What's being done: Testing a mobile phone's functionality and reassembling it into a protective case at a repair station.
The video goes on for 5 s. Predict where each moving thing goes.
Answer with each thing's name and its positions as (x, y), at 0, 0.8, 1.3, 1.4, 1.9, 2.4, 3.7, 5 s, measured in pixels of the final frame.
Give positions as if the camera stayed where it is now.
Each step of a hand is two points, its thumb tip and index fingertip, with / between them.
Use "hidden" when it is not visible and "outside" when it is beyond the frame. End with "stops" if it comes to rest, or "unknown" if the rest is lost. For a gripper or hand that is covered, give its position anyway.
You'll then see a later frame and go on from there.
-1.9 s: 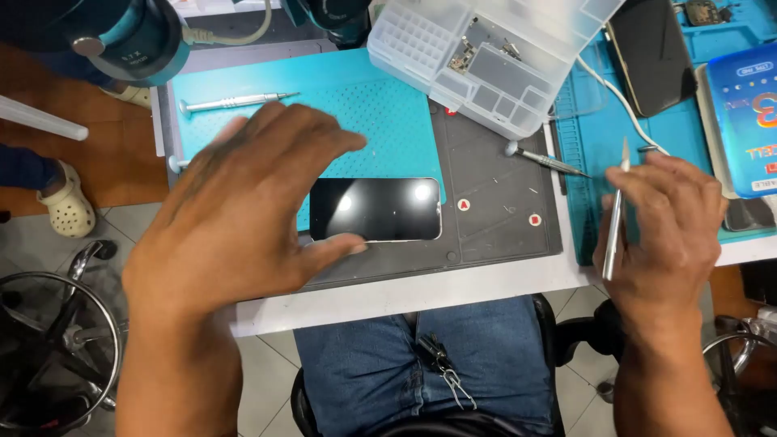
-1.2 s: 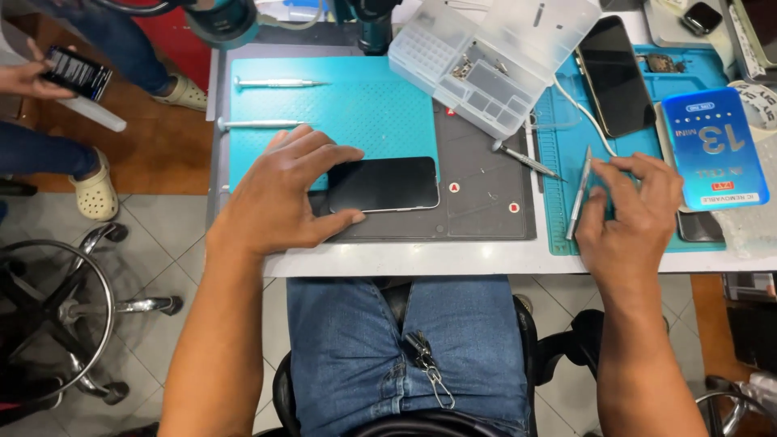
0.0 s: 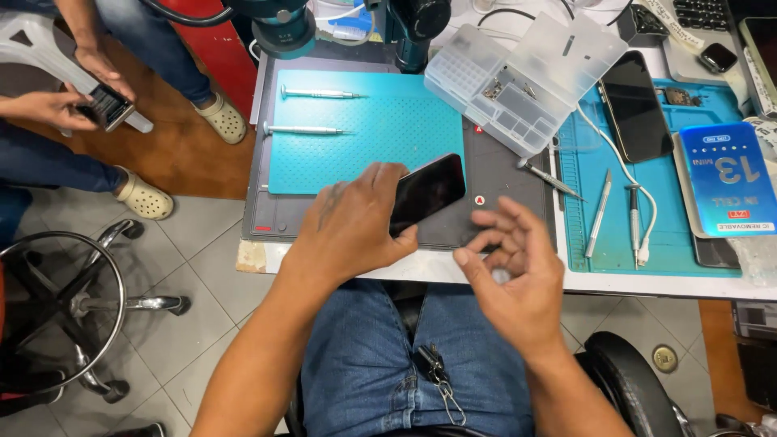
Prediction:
smartphone with a light metal frame: (420, 197) (473, 195) (454, 211) (454, 206) (446, 203) (431, 207) (434, 209) (427, 221)
left hand: (413, 226)/(396, 182) (470, 265)/(474, 189) (396, 188)/(467, 175) (396, 179)/(414, 216) (398, 172)/(470, 162) (375, 154)/(464, 159) (390, 161)/(466, 158) (390, 233)/(452, 174)
right hand: (460, 253)/(503, 201) (443, 226)/(496, 160) (420, 242)/(487, 174) (425, 246)/(491, 179) (416, 249)/(479, 170) (437, 299)/(470, 256) (417, 287)/(486, 239) (422, 260)/(460, 210)

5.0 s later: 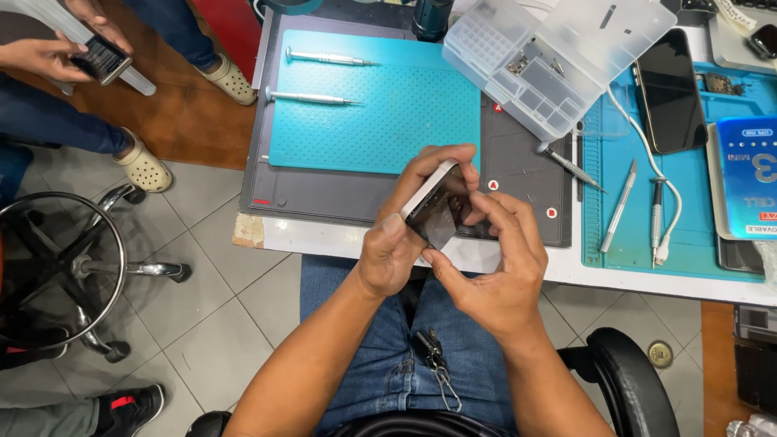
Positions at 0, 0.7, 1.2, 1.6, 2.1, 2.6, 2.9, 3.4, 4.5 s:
smartphone with a light metal frame: (438, 205) (439, 206) (440, 208) (438, 208) (441, 213) (437, 214) (437, 214) (444, 216) (434, 221)
left hand: (397, 217)/(470, 154) (430, 207)/(465, 149) (432, 202)/(465, 146) (430, 205)/(461, 147) (435, 208)/(477, 170) (439, 197)/(450, 156) (441, 192)/(450, 164) (443, 197)/(459, 170) (403, 185)/(429, 185)
right hand: (428, 246)/(475, 195) (430, 246)/(473, 198) (432, 246)/(473, 199) (432, 245)/(472, 200) (433, 242)/(477, 204) (432, 239)/(472, 205) (438, 242)/(484, 205) (442, 242)/(489, 207) (437, 275)/(512, 201)

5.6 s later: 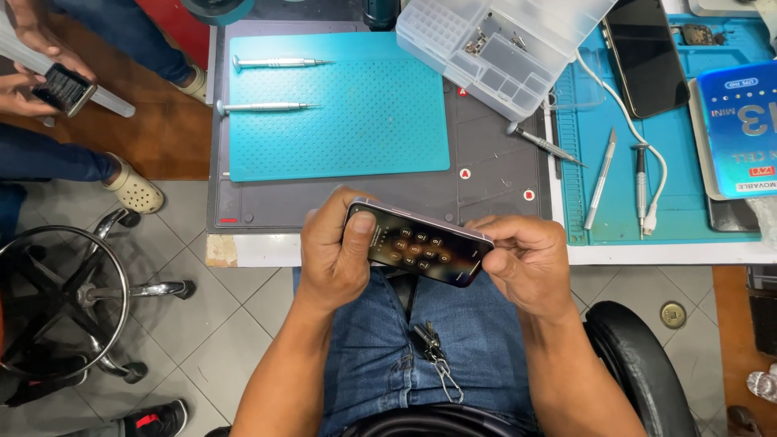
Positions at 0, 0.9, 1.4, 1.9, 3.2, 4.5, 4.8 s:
smartphone with a light metal frame: (419, 243) (415, 227) (412, 222) (404, 211) (380, 203) (392, 209) (385, 204)
left hand: (358, 208)/(378, 220) (357, 192)/(389, 204) (362, 168)/(386, 159) (345, 146)/(378, 157) (309, 148)/(362, 158) (336, 161)/(382, 160) (310, 156)/(367, 152)
right hand: (489, 259)/(473, 237) (473, 259)/(482, 204) (473, 255)/(474, 214) (467, 243)/(468, 204) (440, 240)/(444, 219) (446, 247)/(446, 243) (434, 247)/(444, 229)

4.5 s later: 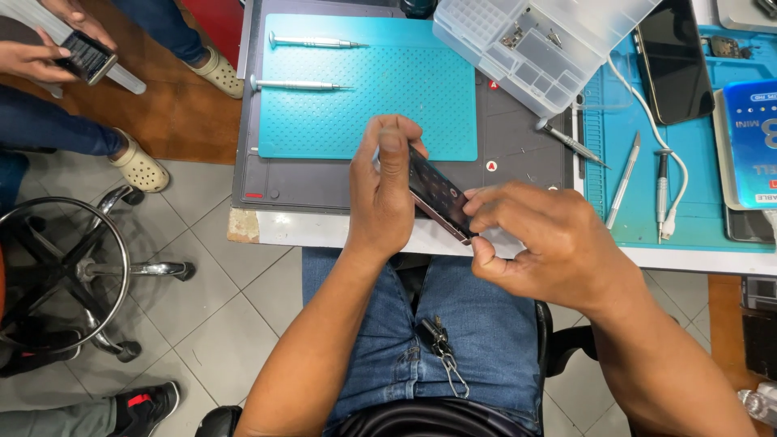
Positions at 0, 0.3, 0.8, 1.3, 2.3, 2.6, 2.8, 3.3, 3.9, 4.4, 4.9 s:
smartphone with a light metal frame: (429, 191) (423, 185) (415, 183) (419, 180) (423, 181) (423, 180) (424, 179) (424, 179) (423, 174) (414, 176) (410, 177)
left hand: (385, 136)/(420, 142) (356, 130)/(405, 134) (332, 122)/(400, 130) (347, 118)/(404, 129) (368, 118)/(411, 133) (364, 118)/(410, 132) (364, 115)/(407, 130) (366, 118)/(409, 132) (341, 103)/(399, 124) (321, 103)/(399, 124) (314, 111)/(394, 126)
right hand: (477, 234)/(479, 229) (470, 230)/(479, 213) (473, 216)/(464, 209) (468, 225)/(465, 215) (476, 225)/(463, 227) (476, 224)/(466, 225) (479, 219)/(468, 217) (480, 214)/(472, 218) (479, 205)/(473, 211) (480, 203)/(476, 212) (470, 211)/(459, 218)

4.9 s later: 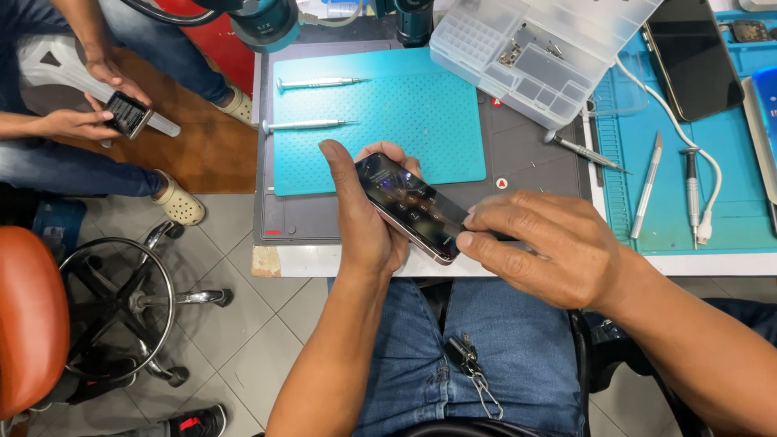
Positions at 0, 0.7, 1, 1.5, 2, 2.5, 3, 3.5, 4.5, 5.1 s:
left hand: (317, 153)/(397, 156) (312, 163)/(395, 156) (322, 167)/(391, 159) (322, 181)/(384, 161) (399, 198)/(398, 178) (384, 197)/(399, 176) (383, 196)/(398, 174) (386, 185)/(409, 168) (382, 171)/(399, 159) (383, 172)/(404, 160)
right hand: (473, 239)/(463, 246) (478, 228)/(461, 245) (467, 260)/(465, 242) (447, 268)/(460, 249) (457, 274)/(469, 200) (443, 275)/(457, 206) (442, 271)/(465, 179) (437, 269)/(441, 183) (458, 264)/(454, 181) (445, 258)/(461, 192)

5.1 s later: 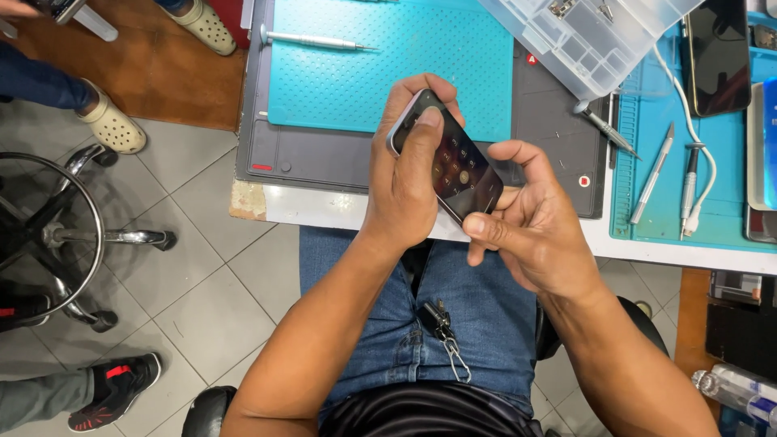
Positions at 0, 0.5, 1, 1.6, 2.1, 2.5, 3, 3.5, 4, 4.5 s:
smartphone with a light metal frame: (446, 159) (448, 162) (456, 158) (457, 169) (465, 163) (474, 172) (463, 175) (471, 141) (497, 127) (483, 132)
left hand: (434, 112)/(453, 104) (430, 110)/(454, 101) (443, 117)/(465, 109) (417, 108)/(480, 87) (446, 118)/(464, 101) (458, 138)/(458, 132) (465, 152)/(461, 149) (477, 94)/(474, 54) (462, 85)/(508, 75) (447, 82)/(502, 66)
right hand: (469, 224)/(490, 155) (469, 229)/(478, 157) (456, 208)/(472, 164) (468, 251)/(476, 169) (478, 232)/(494, 171) (511, 215)/(510, 169) (512, 211)/(502, 194) (540, 166)/(530, 166) (541, 156)/(527, 167) (511, 204)/(496, 133)

